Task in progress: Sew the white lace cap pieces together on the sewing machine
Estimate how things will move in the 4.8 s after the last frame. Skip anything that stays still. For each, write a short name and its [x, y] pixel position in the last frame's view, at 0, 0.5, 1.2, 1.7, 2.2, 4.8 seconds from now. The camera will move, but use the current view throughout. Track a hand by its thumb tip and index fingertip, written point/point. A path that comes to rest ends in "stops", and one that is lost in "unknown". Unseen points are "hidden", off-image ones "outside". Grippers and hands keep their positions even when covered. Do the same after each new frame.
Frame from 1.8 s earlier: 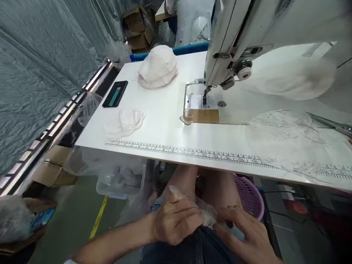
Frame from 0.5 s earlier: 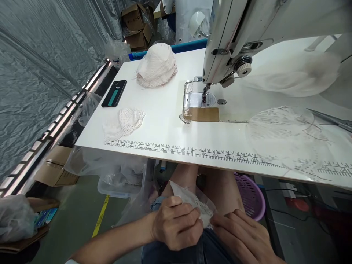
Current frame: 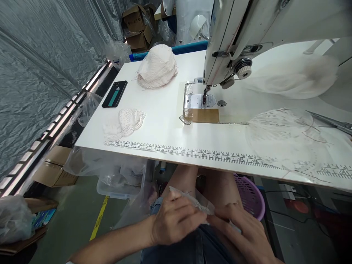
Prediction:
white lace cap piece with sheer mesh: [197, 203] [200, 219] [210, 221] [202, 208] [163, 159] [185, 93]
left hand: [201, 218]/[206, 215] [203, 214]/[199, 212] [209, 212]/[201, 210] [206, 212]/[202, 202] [190, 134]/[185, 136] [203, 103]/[199, 110]
right hand: [219, 221]/[206, 217] [206, 228]/[214, 233] [218, 236]/[216, 229] [202, 202]/[210, 212] [191, 139]/[205, 154] unknown

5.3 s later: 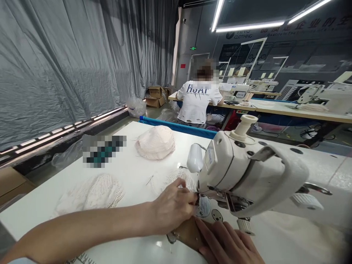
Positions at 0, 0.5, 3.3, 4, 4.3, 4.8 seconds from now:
white lace cap piece with sheer mesh: [177, 183] [174, 196] hidden hidden hidden hidden
left hand: [192, 206]/[191, 215] [183, 194]/[183, 187] unknown

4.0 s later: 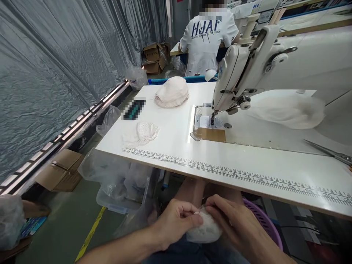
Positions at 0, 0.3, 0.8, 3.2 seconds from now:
white lace cap piece with sheer mesh: [204, 228] [200, 227] [203, 238] [198, 233]
left hand: [209, 221]/[207, 224] [204, 224]/[201, 225] [200, 231]/[198, 233] [201, 235]/[196, 231]
right hand: [209, 209]/[208, 216] [217, 228]/[208, 208] [211, 251]/[206, 232] [205, 241]/[213, 243]

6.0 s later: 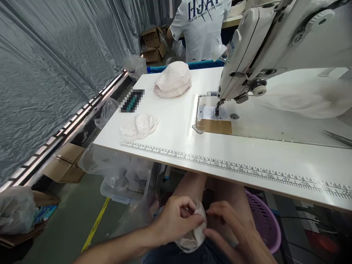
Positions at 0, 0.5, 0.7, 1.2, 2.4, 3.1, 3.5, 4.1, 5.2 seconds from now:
white lace cap piece with sheer mesh: [193, 230] [209, 220] [211, 231] [211, 226] [199, 229] [204, 231] stops
left hand: [203, 219]/[195, 218] [194, 211]/[197, 198] [192, 213]/[204, 205] [208, 235]/[208, 229] [182, 234]/[195, 224] [184, 242]/[199, 231] [181, 241]/[199, 229] [192, 246]/[193, 236] [204, 241]/[199, 234]
right hand: [206, 225]/[206, 212] [211, 212]/[209, 220] [211, 214]/[213, 224] [220, 216]/[222, 223] [213, 214]/[219, 222] [211, 220]/[215, 229] [217, 217]/[220, 225] [212, 224]/[217, 233] [202, 236]/[200, 228]

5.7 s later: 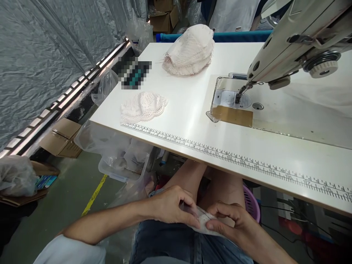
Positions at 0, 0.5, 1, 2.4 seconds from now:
white lace cap piece with sheer mesh: [204, 221] [204, 219] [204, 220] [213, 226]
left hand: [204, 230]/[198, 223] [201, 230]/[199, 221] [209, 228]/[203, 218] [226, 239]/[218, 215]
right hand: [203, 223]/[207, 229] [203, 221]/[208, 225] [203, 222]/[211, 228] [215, 222]/[221, 233]

